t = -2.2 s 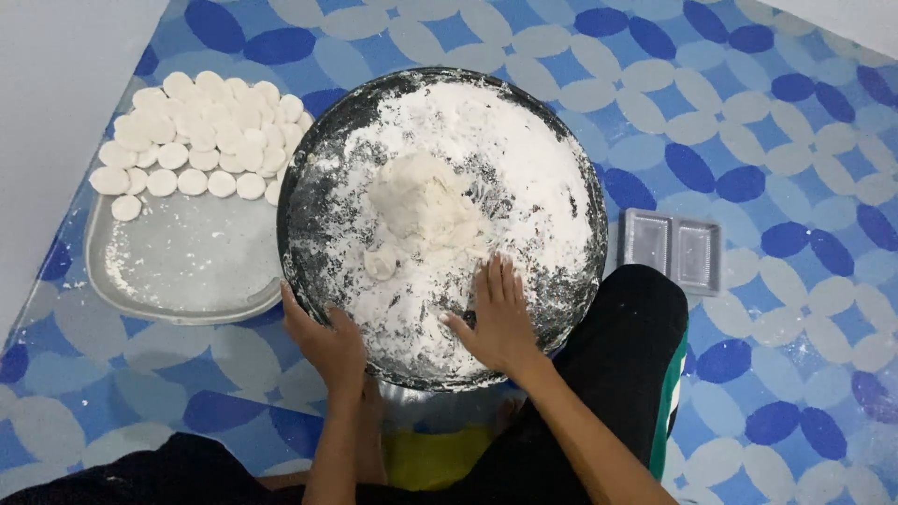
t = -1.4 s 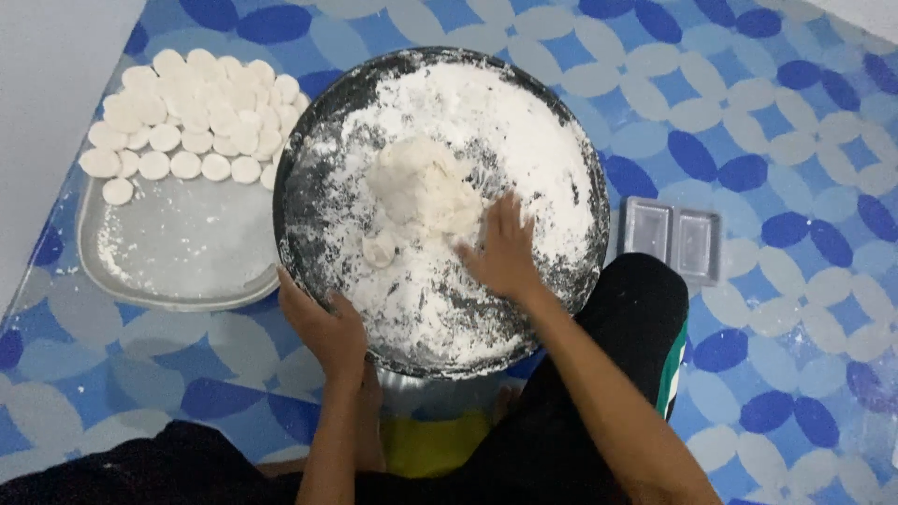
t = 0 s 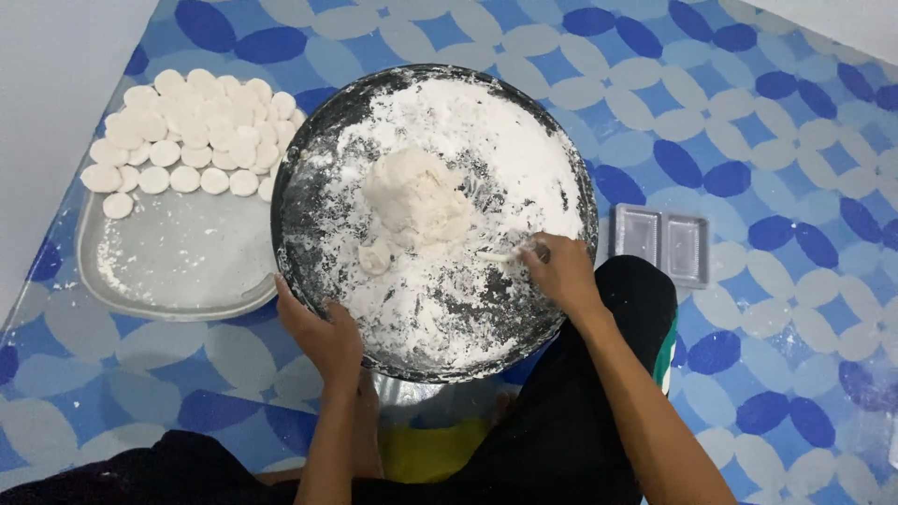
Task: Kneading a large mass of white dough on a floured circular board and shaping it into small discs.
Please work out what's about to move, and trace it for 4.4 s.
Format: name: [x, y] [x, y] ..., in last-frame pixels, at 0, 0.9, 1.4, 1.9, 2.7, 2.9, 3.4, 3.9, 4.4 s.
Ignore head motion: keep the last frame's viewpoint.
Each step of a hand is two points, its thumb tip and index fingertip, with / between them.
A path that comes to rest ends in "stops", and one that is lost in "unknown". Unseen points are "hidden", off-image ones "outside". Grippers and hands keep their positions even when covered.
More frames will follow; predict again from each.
right hand: [526, 251]/[528, 254] [456, 301]/[484, 264] [479, 213]/[523, 175] [458, 249]/[502, 200] [430, 326]/[474, 266] [431, 313]/[474, 258] [443, 289]/[479, 236] [435, 262]/[476, 211] [434, 282]/[466, 230]

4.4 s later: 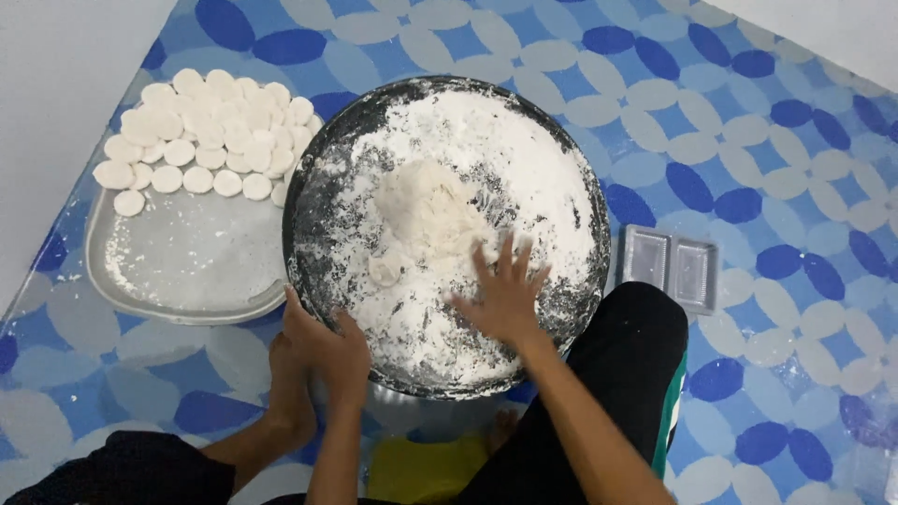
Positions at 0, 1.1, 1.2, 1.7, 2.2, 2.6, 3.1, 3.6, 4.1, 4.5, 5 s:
small strip of white dough: hidden hidden hidden [500, 303] [511, 285] [502, 283] hidden hidden hidden [516, 284] [501, 303]
left hand: [330, 310]/[286, 285] [340, 306]/[293, 283] [342, 308]/[292, 282] [340, 304]/[292, 277] [333, 307]/[289, 281] [332, 308]/[287, 282] [327, 308]/[291, 276] [335, 303]/[298, 277] [376, 291]/[343, 256] [404, 277]/[404, 241] [470, 297]/[481, 290]
right hand: [444, 292]/[479, 242] [456, 320]/[485, 267] [455, 360]/[489, 301] [531, 316]/[530, 297] [520, 294]/[527, 280] [500, 296]/[508, 262] [476, 256]/[517, 222] [445, 324]/[492, 280] [463, 303]/[494, 256] [496, 326]/[509, 288] [516, 309]/[517, 295]

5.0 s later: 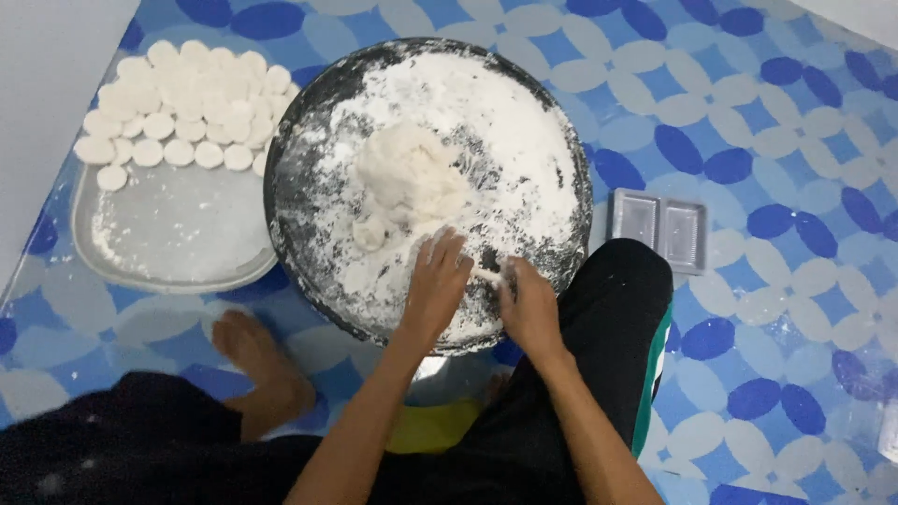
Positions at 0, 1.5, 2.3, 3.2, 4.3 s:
small strip of white dough: [485, 275] [484, 262] [477, 260] [469, 254] [493, 268]
left hand: [456, 272]/[466, 263] [471, 268]/[473, 255] [459, 267]/[466, 248] [486, 244]/[458, 238] [488, 281]/[483, 272]
right hand: [499, 280]/[500, 266] [498, 260]/[502, 267] [489, 266]/[496, 281] [484, 279]/[483, 257] [504, 277]/[507, 238]

